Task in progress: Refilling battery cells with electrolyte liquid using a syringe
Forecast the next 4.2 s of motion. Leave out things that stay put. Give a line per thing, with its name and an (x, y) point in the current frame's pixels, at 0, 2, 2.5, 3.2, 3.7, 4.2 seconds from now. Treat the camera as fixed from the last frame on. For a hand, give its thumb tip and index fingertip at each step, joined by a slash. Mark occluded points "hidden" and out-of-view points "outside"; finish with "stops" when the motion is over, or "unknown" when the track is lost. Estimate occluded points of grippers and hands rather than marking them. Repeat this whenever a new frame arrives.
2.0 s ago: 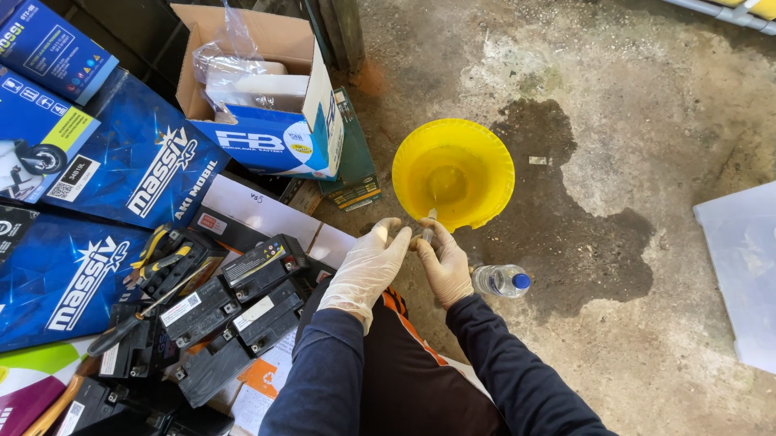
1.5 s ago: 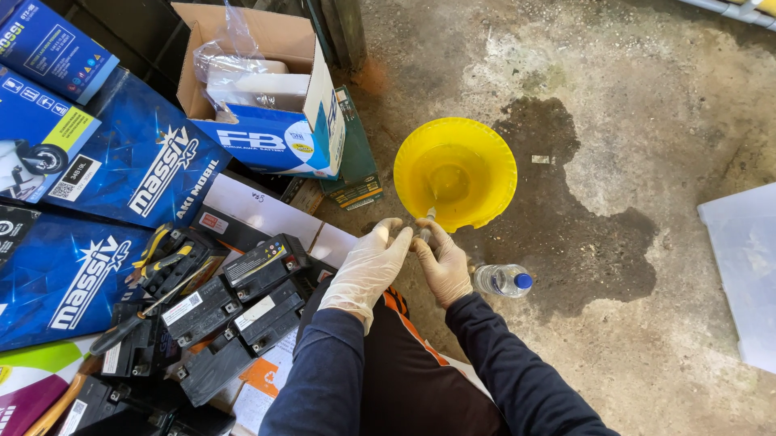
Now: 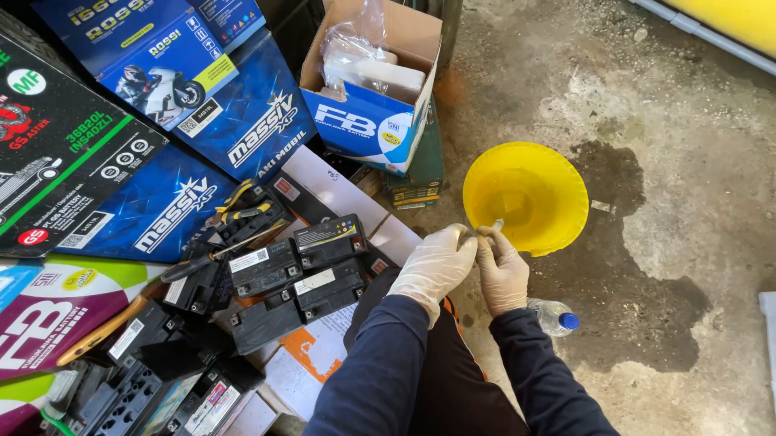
clear plastic syringe with green needle hub: (487, 235) (199, 361) (84, 434) outside outside outside
left hand: (474, 239)/(469, 236) (195, 350)/(209, 325) (77, 432)/(95, 401) outside outside outside

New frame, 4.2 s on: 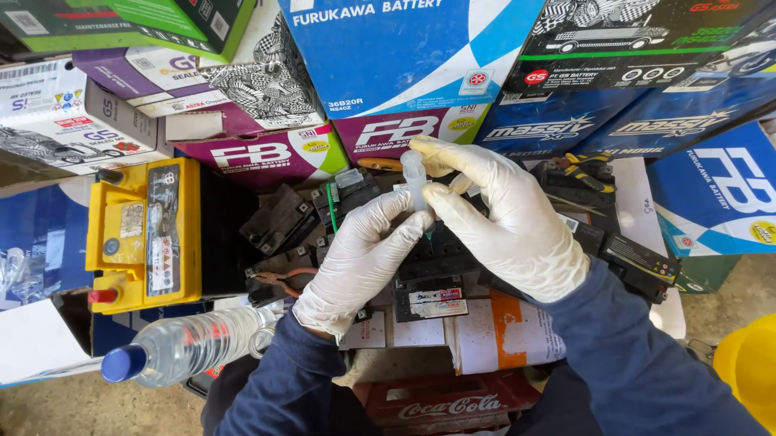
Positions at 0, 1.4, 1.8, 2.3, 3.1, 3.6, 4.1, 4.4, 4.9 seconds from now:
clear plastic syringe with green needle hub: (417, 190) (422, 206) (422, 210) (426, 203) (434, 202) (435, 203) (441, 202) (441, 200) (427, 214)
left hand: (427, 219)/(440, 193) (429, 231)/(445, 214) (429, 232)/(445, 221) (433, 226)/(442, 224) (438, 228)/(447, 222) (440, 229)/(447, 221) (443, 231)/(450, 229) (446, 230)/(455, 222) (415, 200)/(422, 240)
right hand: (431, 192)/(416, 143) (422, 196)/(403, 185) (425, 198)/(412, 183) (428, 184)/(417, 172) (439, 172)/(431, 160) (439, 174)/(433, 160) (444, 168)/(438, 153) (441, 167)/(435, 154) (421, 190)/(415, 176)

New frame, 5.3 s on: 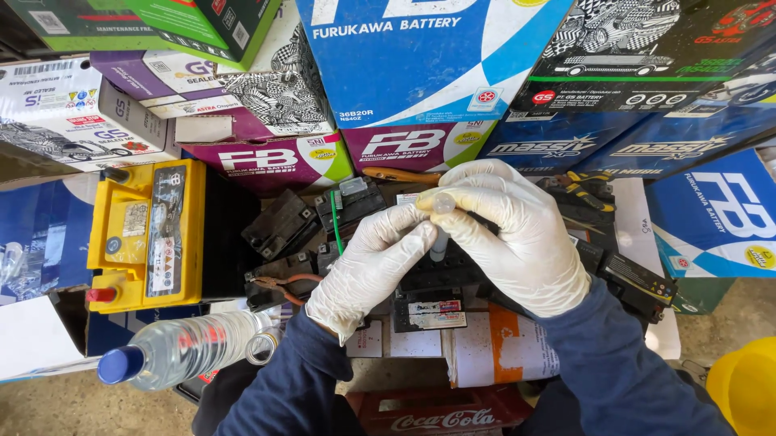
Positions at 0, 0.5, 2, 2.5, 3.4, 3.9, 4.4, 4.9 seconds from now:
clear plastic syringe with green needle hub: (440, 230) (441, 235) (455, 211) (470, 206) (417, 207) (419, 405) (308, 434) (281, 423)
left hand: (433, 227)/(440, 244) (433, 237)/(440, 252) (448, 221)/(465, 211) (458, 229)/(480, 213) (437, 229)/(455, 197) (418, 387)/(413, 366) (327, 427)/(293, 413) (293, 429)/(268, 403)
right hand: (437, 212)/(426, 196) (437, 215)/(427, 199) (461, 173)/(454, 160) (476, 165)/(475, 148) (589, 214)/(572, 144) outside/(407, 333) outside/(300, 385) outside/(289, 379)

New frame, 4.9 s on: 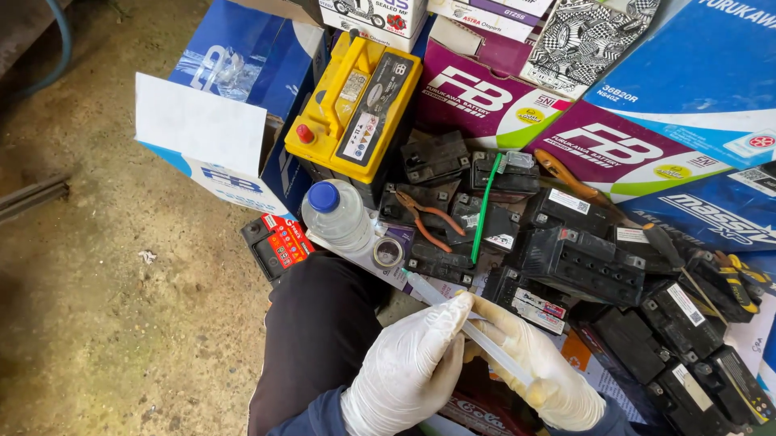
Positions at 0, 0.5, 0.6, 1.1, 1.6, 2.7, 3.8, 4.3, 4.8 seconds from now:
clear plastic syringe with green needle hub: (467, 326) (455, 317) (452, 316) (445, 305) (439, 298) (465, 300) (725, 223) (702, 225) (682, 228)
left hand: (459, 336)/(465, 303) (432, 333)/(451, 287) (428, 333)/(448, 287) (423, 335)/(448, 284) (422, 336)/(448, 285) (455, 333)/(486, 290) (698, 249)/(718, 215) (680, 248)/(701, 217) (661, 250)/(677, 223)
right hand: (541, 390)/(457, 294) (510, 372)/(437, 286) (507, 367)/(435, 285) (490, 342)/(439, 281) (470, 327)/(447, 280) (486, 312)/(473, 275) (755, 212)/(747, 181) (729, 213)/(722, 184) (710, 215)/(701, 191)

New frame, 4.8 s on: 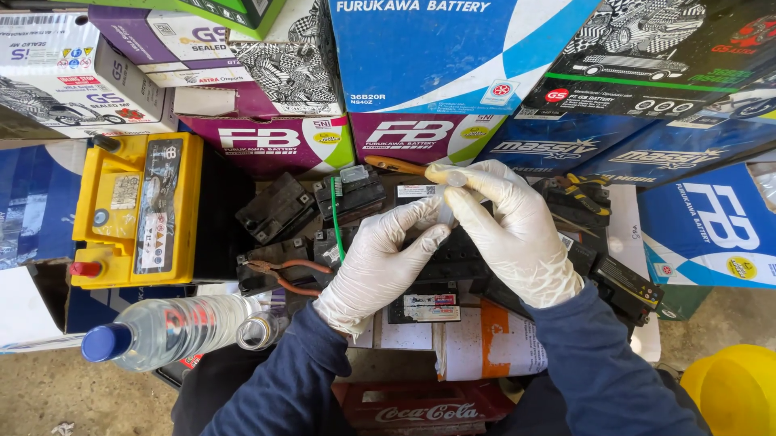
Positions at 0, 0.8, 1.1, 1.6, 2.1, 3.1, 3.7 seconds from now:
left hand: (445, 233)/(450, 199) (446, 237)/(453, 203) (445, 236)/(453, 208) (454, 230)/(462, 200) (453, 232)/(455, 206) (456, 234)/(461, 212) (445, 202)/(463, 185)

